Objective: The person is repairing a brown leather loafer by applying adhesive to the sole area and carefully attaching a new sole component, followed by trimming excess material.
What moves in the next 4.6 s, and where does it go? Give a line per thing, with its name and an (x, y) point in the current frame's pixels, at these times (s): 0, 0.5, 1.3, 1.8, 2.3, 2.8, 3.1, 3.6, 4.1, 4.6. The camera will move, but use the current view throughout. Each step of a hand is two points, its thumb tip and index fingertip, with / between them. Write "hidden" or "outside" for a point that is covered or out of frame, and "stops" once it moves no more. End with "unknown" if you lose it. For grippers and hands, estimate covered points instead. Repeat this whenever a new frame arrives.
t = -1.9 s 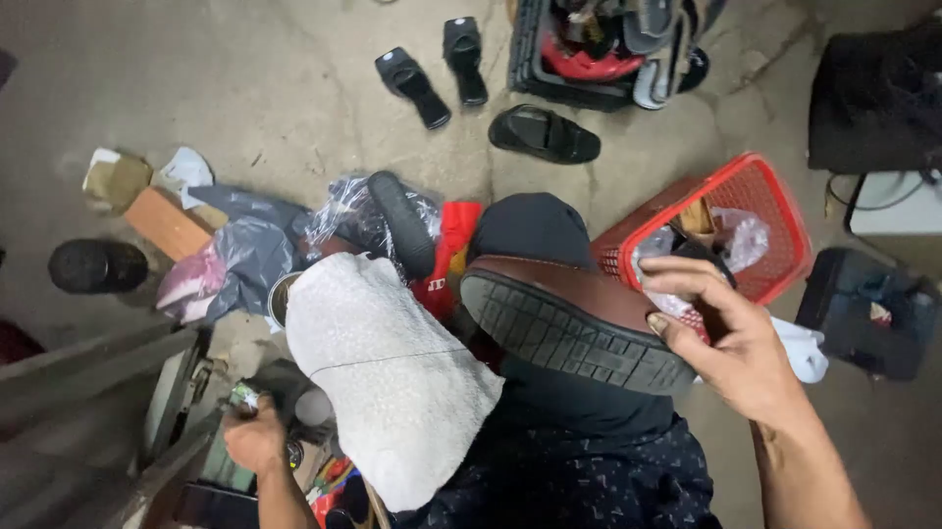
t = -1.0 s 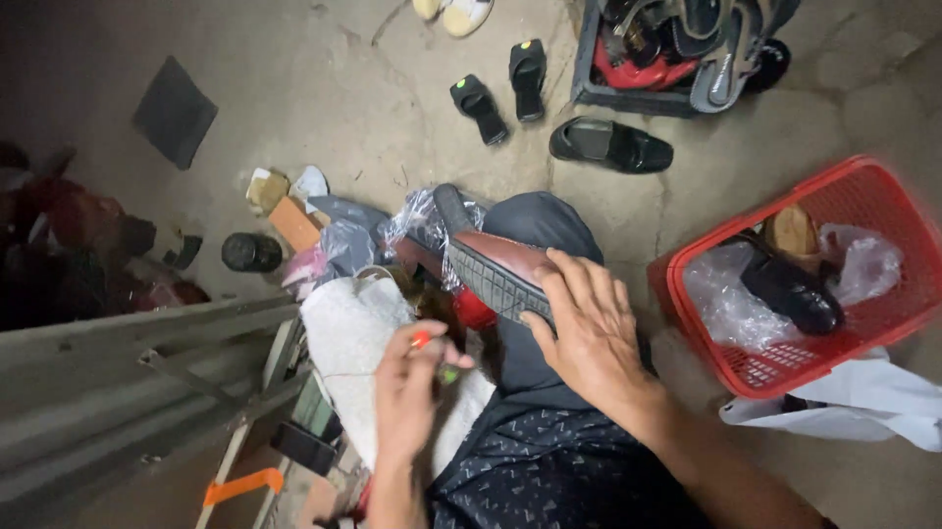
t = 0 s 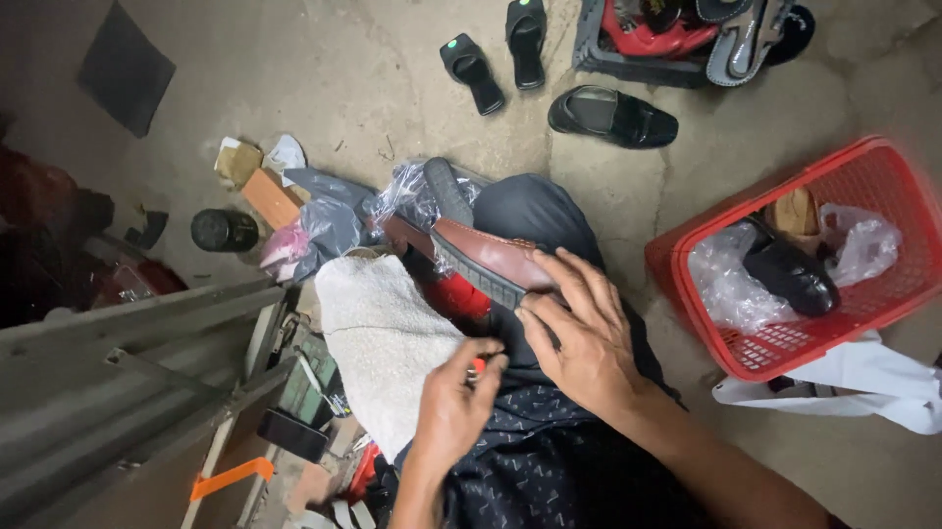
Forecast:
brown leather loafer: (497, 264) (499, 263) (569, 243) (581, 257) (630, 271) (657, 292) (668, 304) (675, 305) (675, 296) (595, 263)
red-tipped lighter and wooden-handled awl: (477, 369) (500, 390) (456, 333) (539, 327) (578, 322) (603, 345) (618, 358) (620, 361) (595, 339) (510, 309)
left hand: (504, 362)/(503, 352) (528, 384)/(536, 376) (465, 330)/(469, 308) (538, 299)/(567, 314) (579, 306)/(598, 333) (597, 333)/(593, 364) (619, 336)/(621, 381) (619, 337)/(627, 391) (589, 307)/(612, 351) (536, 301)/(535, 283)
right hand: (523, 309)/(527, 305) (527, 309)/(528, 304) (595, 305)/(590, 296) (589, 334)/(580, 328) (626, 356)/(615, 351) (647, 381)/(629, 369) (654, 389)/(642, 379) (662, 397)/(645, 387) (666, 389)/(651, 382) (607, 366)/(593, 363)

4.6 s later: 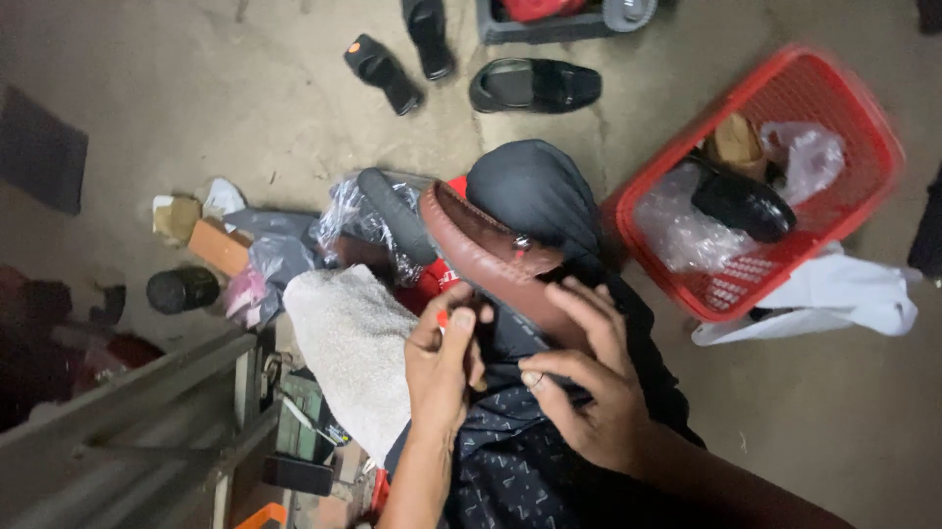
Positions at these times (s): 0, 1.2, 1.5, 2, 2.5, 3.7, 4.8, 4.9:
brown leather loafer: (503, 267) (397, 301) (435, 299) (464, 257) (468, 270) (476, 276) (487, 282) (487, 284)
red-tipped lighter and wooden-handled awl: (446, 323) (341, 331) (383, 315) (431, 325) (414, 289) (472, 304) (482, 296) (482, 296)
left hand: (467, 311)/(469, 289) (362, 319)/(357, 332) (405, 305)/(405, 276) (473, 323)/(444, 275) (421, 297)/(430, 267) (453, 278)/(469, 310) (473, 282)/(512, 300) (472, 282)/(511, 299)
right hand: (534, 371)/(522, 369) (679, 275)/(673, 243) (471, 357)/(464, 348) (471, 282)/(480, 284) (446, 301)/(462, 299) (475, 327)/(486, 331) (490, 334)/(501, 341) (489, 337)/(498, 341)

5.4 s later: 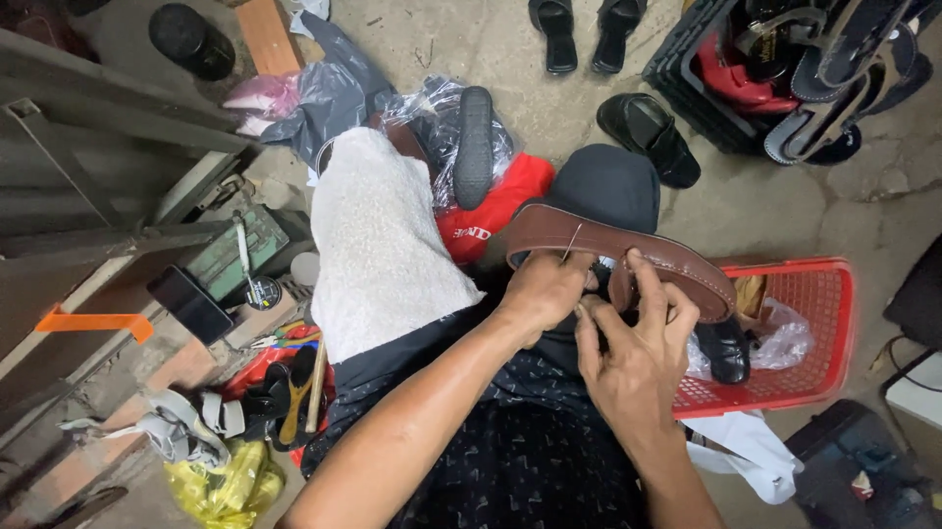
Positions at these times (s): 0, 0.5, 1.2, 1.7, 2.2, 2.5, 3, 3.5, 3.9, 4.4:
brown leather loafer: (621, 259) (619, 260) (618, 259) (614, 255) (613, 246) (506, 225) (324, 264) (272, 256) (264, 225) (264, 225)
red-tipped lighter and wooden-handled awl: (574, 259) (578, 262) (575, 261) (578, 274) (509, 259) (405, 261) (289, 328) (253, 354) (211, 322) (193, 362)
left hand: (591, 238)/(594, 271) (592, 243)/(594, 291) (586, 248)/(596, 291) (601, 263)/(592, 291) (517, 276)/(519, 253) (430, 283)/(431, 282) (326, 353)/(314, 361) (277, 337)/(283, 321) (223, 311)/(258, 310) (178, 344)/(223, 341)
right hand: (588, 307)/(588, 304) (586, 308)/(586, 303) (587, 308)/(586, 302) (602, 297)/(602, 293) (646, 291)/(633, 287) (790, 330)/(795, 315) (416, 318)/(407, 247) (429, 202)/(424, 196) (450, 166)/(459, 157) (467, 189)/(479, 185)

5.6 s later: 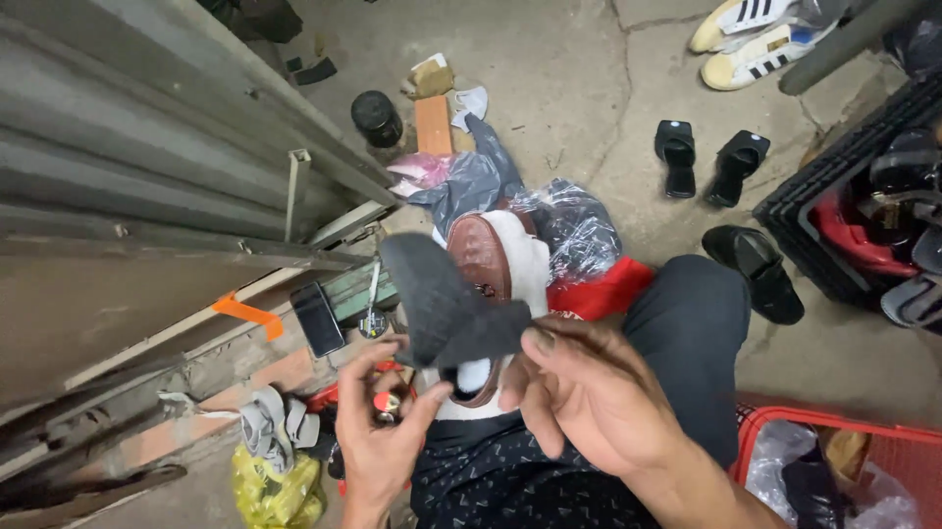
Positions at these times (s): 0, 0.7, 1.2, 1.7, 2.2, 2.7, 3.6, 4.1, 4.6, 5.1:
brown leather loafer: (480, 272) (480, 272) (480, 272) (464, 299) (470, 297) (475, 297) (475, 297) (475, 296) (474, 296) (482, 299)
red-tipped lighter and wooden-handled awl: (386, 404) (391, 475) (353, 458) (421, 360) (430, 401) (405, 413) (458, 410) (441, 407) (399, 374) (417, 366)
dark gray insole: (449, 306) (458, 417) (442, 425) (470, 363) (469, 346) (459, 343) (475, 341) (473, 342) (475, 343) (483, 343)
left hand: (444, 387)/(397, 351) (437, 474)/(426, 397) (402, 467)/(419, 412) (448, 347)/(446, 324) (457, 390)/(452, 369) (434, 384)/(432, 378) (447, 410)/(461, 363) (434, 402)/(461, 373) (424, 357)/(420, 336) (450, 358)/(452, 336)
right hand: (538, 341)/(516, 330) (486, 355)/(508, 362) (475, 365)/(491, 350) (488, 364)/(495, 328) (494, 365)/(495, 326) (492, 370)/(492, 330) (495, 356)/(488, 347) (496, 365)/(484, 344) (484, 393)/(466, 369) (484, 393)/(486, 401)

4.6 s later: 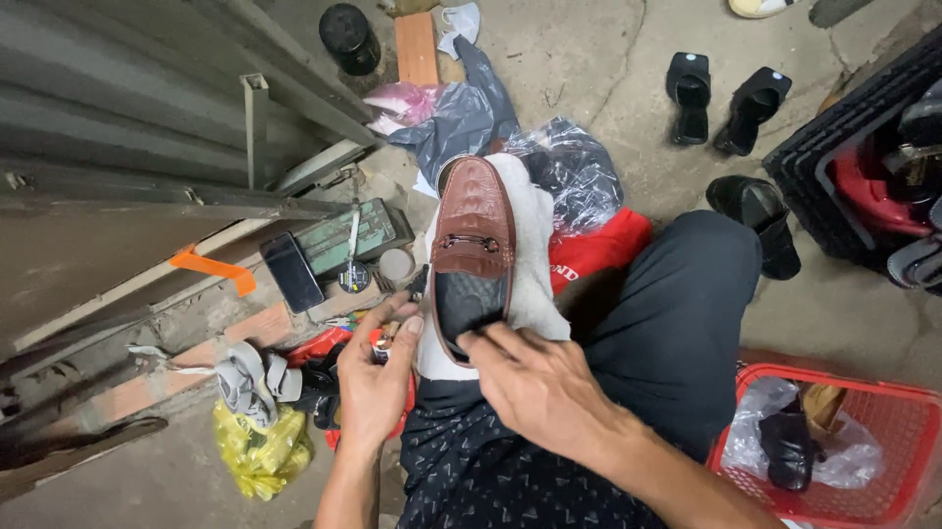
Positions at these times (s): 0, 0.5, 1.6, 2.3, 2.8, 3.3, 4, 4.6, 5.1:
brown leather loafer: (473, 259) (482, 258) (459, 296) (496, 256) (540, 281) (539, 302) (472, 343) (589, 275) (691, 250)
red-tipped lighter and wooden-handled awl: (386, 341) (405, 331) hidden hidden (489, 338) (485, 336) (453, 344) (421, 353) (432, 323)
dark gray insole: (469, 304) (478, 302) (458, 384) (497, 317) hidden hidden (521, 377) (607, 324) (716, 258)
left hand: (414, 323)/(408, 298) (443, 322)/(443, 297) (430, 319)/(484, 319) (446, 296)/(498, 285) (533, 337)/(545, 318) (499, 335)/(532, 294) (398, 311)/(459, 262) (463, 337)/(477, 311) (454, 283)/(476, 279)
right hand: (482, 364)/(462, 338) (480, 360)/(482, 370) (480, 456)/(451, 419) (530, 381)/(505, 346) (511, 339)/(513, 288) (501, 350)/(491, 312) (515, 481)/(515, 423) (604, 399)/(613, 403) (690, 333)/(718, 312)

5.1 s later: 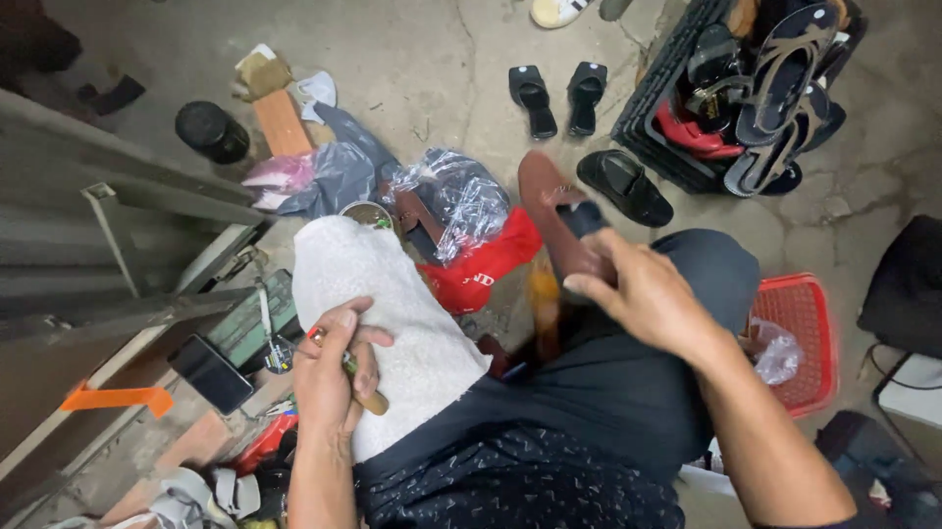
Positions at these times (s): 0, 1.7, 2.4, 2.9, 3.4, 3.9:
brown leather loafer: (562, 220) (512, 164) stops
red-tipped lighter and wooden-handled awl: (341, 357) (329, 304) (338, 302) (362, 317) (368, 354) (352, 325)
dark gray insole: (583, 220) (527, 182) stops
brown leather loafer: (417, 217) (417, 217) (427, 196) (379, 239) (336, 270) (370, 259)
left hand: (350, 312)/(373, 304) (332, 272)/(368, 290) (344, 263)/(375, 280) (328, 293)/(387, 287) (351, 327)/(359, 315) (389, 322)/(380, 305)
right hand: (570, 285)/(588, 260) (455, 261)/(422, 241) (439, 225)/(446, 223) (466, 318)/(463, 303) (416, 311)/(408, 268) (410, 284)/(420, 278)

